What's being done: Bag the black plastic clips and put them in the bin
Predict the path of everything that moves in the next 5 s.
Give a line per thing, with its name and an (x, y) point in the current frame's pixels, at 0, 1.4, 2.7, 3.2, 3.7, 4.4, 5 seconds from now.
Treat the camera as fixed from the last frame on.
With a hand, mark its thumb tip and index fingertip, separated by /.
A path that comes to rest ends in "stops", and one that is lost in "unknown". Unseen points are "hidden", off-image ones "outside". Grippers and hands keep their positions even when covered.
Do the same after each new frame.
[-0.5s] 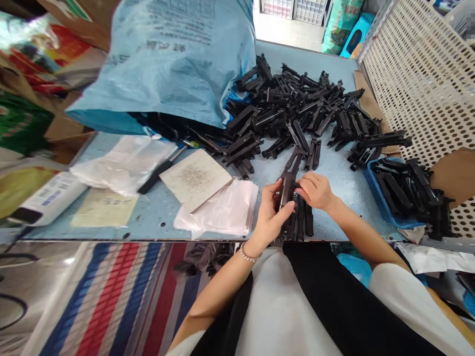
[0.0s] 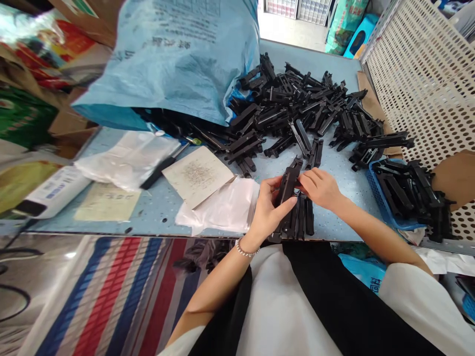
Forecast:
pair of black plastic clips: (288, 188) (289, 173) (262, 206) (276, 204) (249, 194) (262, 185) (333, 198)
pair of black plastic clips: hidden (307, 211) (302, 209) (325, 205) stops
pair of black plastic clips: hidden (322, 216) (316, 207) (343, 210) stops
small clear plastic bag: hidden hidden hidden hidden (221, 207) (235, 206) (297, 190)
left hand: (294, 198)/(281, 180) (274, 195)/(271, 180) (269, 194)/(263, 189) (269, 204)/(265, 190) (218, 199)/(220, 204) (229, 200)/(221, 203) (281, 191)/(288, 190)
right hand: (294, 188)/(296, 183) (293, 170)/(294, 152) (303, 214)/(297, 202) (284, 231)/(283, 217) (260, 216)/(253, 212) (271, 203)/(264, 203) (339, 219)/(310, 214)

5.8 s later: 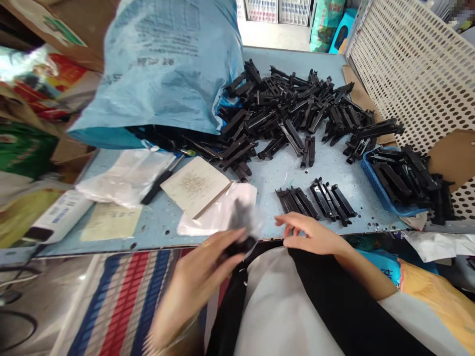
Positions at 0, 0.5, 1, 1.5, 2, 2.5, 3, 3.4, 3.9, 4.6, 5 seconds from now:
pair of black plastic clips: (287, 203) (284, 209) (269, 193) (251, 202) (233, 209) (207, 286) hidden hidden hidden hidden hidden
pair of black plastic clips: (304, 204) (304, 204) (304, 204) (304, 204) (304, 204) (300, 202) (290, 192) (268, 187) (290, 193) (321, 211) (301, 203)
small clear plastic bag: hidden hidden (234, 208) (231, 208) (234, 206) (209, 287) hidden hidden hidden hidden hidden
small clear plastic bag: hidden hidden hidden hidden (261, 197) (261, 197) (261, 195) (260, 200) (275, 211) (293, 202) (301, 201)
right hand: (283, 238)/(275, 217) (289, 228)/(288, 204) (273, 208)/(267, 200) (259, 210)/(256, 212) (246, 240)/(242, 222) (306, 215)/(308, 196) (296, 205)/(292, 199) (280, 196)/(279, 197) (298, 203)/(295, 205) (328, 223)/(314, 221) (304, 219)/(300, 220)

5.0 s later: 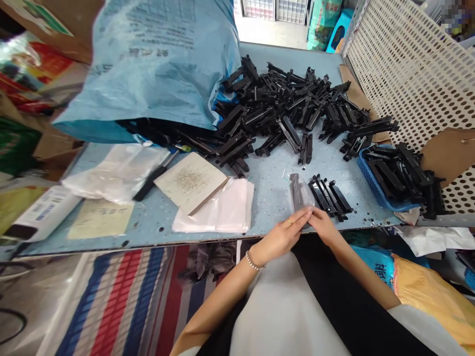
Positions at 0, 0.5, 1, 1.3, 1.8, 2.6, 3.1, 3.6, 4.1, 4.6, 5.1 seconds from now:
pair of black plastic clips: (298, 198) (189, 261) hidden hidden hidden hidden hidden hidden hidden hidden hidden
pair of black plastic clips: (321, 196) (306, 194) (298, 192) (306, 196) (249, 184) (247, 213) (237, 209) (207, 268) hidden hidden hidden
pair of black plastic clips: (339, 199) (339, 199) (339, 199) (339, 199) (339, 199) (339, 199) (339, 199) (326, 193) (289, 192) (232, 191) (260, 216)
small clear plastic bag: (298, 196) (187, 259) hidden hidden hidden hidden hidden hidden hidden hidden hidden
small clear plastic bag: hidden hidden hidden (229, 203) (232, 205) (234, 197) (239, 205) (208, 265) hidden hidden hidden
left hand: (298, 227)/(310, 209) (206, 284)/(222, 278) (220, 276)/(225, 278) (236, 212)/(239, 214) (231, 202)/(225, 203) (215, 204)/(223, 189) (244, 237)/(247, 225) (216, 266)/(221, 265) (236, 205)/(230, 210) (230, 206)/(225, 208) (228, 211)/(230, 191)
right hand: (301, 215)/(297, 215) (306, 199)/(303, 190) (299, 198)/(299, 193) (309, 203)/(314, 198) (253, 194)/(253, 195) (254, 213)/(253, 219) (251, 225)/(248, 222) (325, 197)/(331, 185) (291, 206)/(287, 205) (242, 201)/(241, 204) (272, 211)/(260, 223)

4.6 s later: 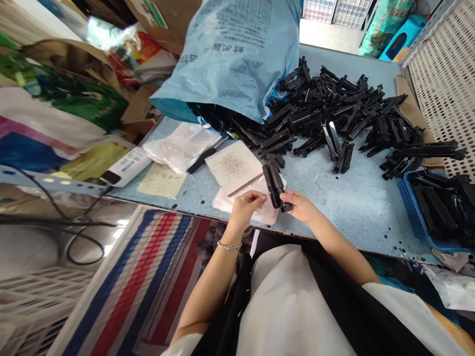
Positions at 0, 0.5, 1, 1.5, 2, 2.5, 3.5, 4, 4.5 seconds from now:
pair of black plastic clips: (275, 186) (295, 216) (260, 213) hidden hidden hidden hidden hidden hidden
pair of black plastic clips: (344, 158) (344, 158) (344, 158) (349, 162) (321, 208) (314, 211) (316, 197) (320, 208) (351, 201)
pair of black plastic clips: (332, 139) (332, 139) (332, 139) (332, 139) (332, 139) (332, 139) (332, 139) (333, 137) (311, 181)
small clear plastic bag: (261, 203) (271, 192) (260, 207) hidden hidden hidden hidden hidden hidden
left hand: (266, 199)/(261, 199) (262, 202)/(268, 185) (255, 245)/(263, 233) (268, 244)/(271, 242) (325, 209)/(318, 189) (318, 205)/(318, 199) (306, 191)/(304, 183) (310, 202)/(312, 188) (304, 177)/(307, 170)
right hand: (281, 198)/(277, 199) (307, 215)/(291, 222) (296, 222)/(289, 209) (337, 174)/(333, 182) (326, 199)/(327, 199) (322, 203)/(329, 204) (302, 227)/(308, 227) (332, 153)/(339, 141) (310, 223)/(306, 193)

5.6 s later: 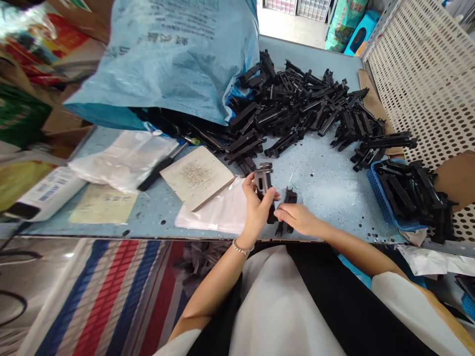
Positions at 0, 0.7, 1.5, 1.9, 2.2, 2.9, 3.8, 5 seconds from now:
pair of black plastic clips: (265, 190) (306, 206) stops
pair of black plastic clips: hidden (263, 181) (259, 188) (275, 212) (292, 203) stops
pair of black plastic clips: hidden hidden hidden (304, 130) (306, 122) (291, 142) (255, 198) (269, 217)
left hand: (269, 189)/(255, 176) (276, 190)/(269, 169) (267, 190)/(258, 169) (269, 204)/(266, 190) (271, 200)/(268, 185) (273, 173)/(274, 168) (267, 185)/(272, 192) (259, 181)/(266, 179)
right hand: (276, 208)/(279, 217) (276, 175)/(275, 180) (270, 219)/(278, 218) (292, 140)/(299, 139) (305, 133)/(304, 129) (293, 156)/(288, 150) (271, 222)/(275, 218) (268, 182)/(271, 177)

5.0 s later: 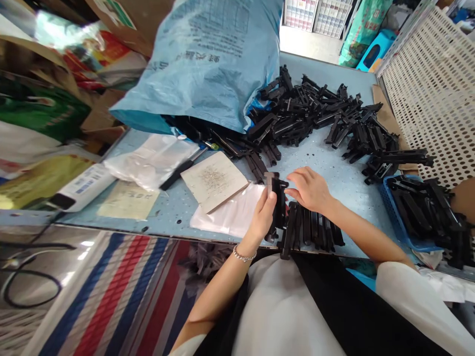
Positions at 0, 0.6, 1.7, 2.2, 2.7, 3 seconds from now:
pair of black plastic clips: (275, 201) (270, 208) (261, 215) (284, 204) (255, 181) (256, 183)
left hand: (274, 191)/(280, 188) (266, 195)/(273, 199) (250, 207)/(256, 203) (249, 210)/(246, 214) (244, 208)/(241, 209) (225, 215)/(238, 212)
right hand: (282, 192)/(285, 187) (284, 227)/(289, 230) (270, 245)/(269, 224) (283, 222)/(282, 217) (256, 196)/(256, 198) (253, 200)/(256, 198)

